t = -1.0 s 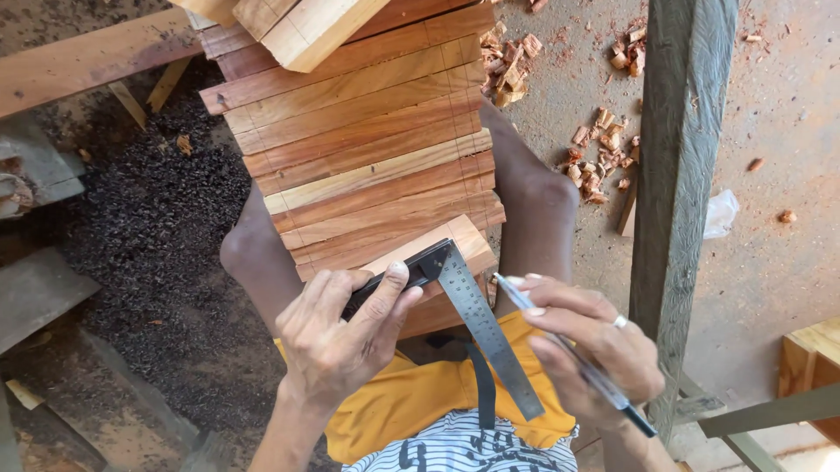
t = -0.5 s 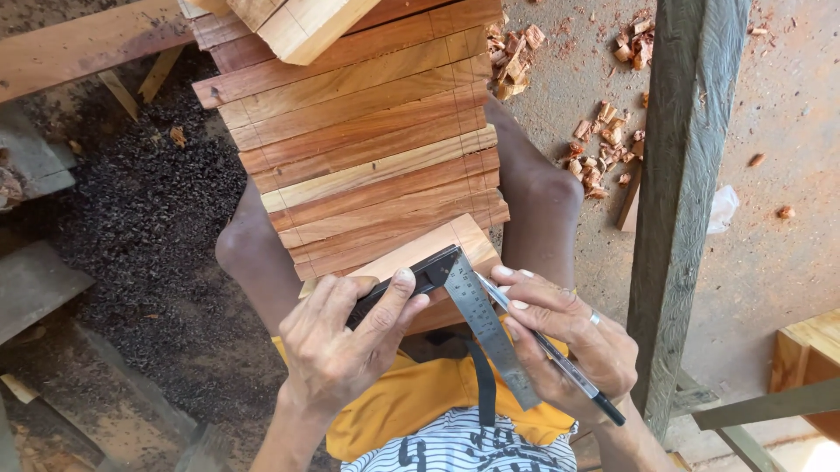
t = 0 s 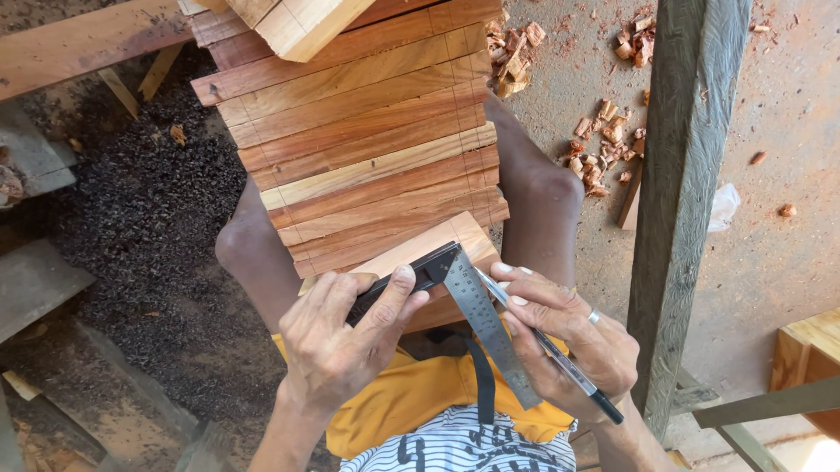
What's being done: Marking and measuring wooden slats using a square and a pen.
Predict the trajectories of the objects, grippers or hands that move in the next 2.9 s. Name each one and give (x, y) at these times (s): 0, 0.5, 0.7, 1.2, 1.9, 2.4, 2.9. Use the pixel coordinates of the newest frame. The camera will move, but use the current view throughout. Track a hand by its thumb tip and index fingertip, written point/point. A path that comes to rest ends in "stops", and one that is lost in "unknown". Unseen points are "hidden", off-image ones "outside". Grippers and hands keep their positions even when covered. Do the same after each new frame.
steel try square with black handle: (474, 303) (471, 304) (472, 304) (446, 296) (490, 291) (605, 347) (727, 407)
clear pen with black cap: (550, 347) (547, 345) (547, 344) hidden hidden hidden outside
short light-brown wooden slat: (417, 260) (415, 262) (416, 262) (410, 263) (380, 165) hidden hidden
left hand: (418, 299)/(409, 267) (416, 300)/(407, 270) (416, 299)/(407, 269) (401, 265)/(395, 229) (404, 211)/(380, 152) unknown
right hand: (507, 310)/(519, 298) (503, 309)/(514, 295) (502, 310)/(513, 294) (474, 340)/(468, 324) (501, 352)/(505, 343) unknown

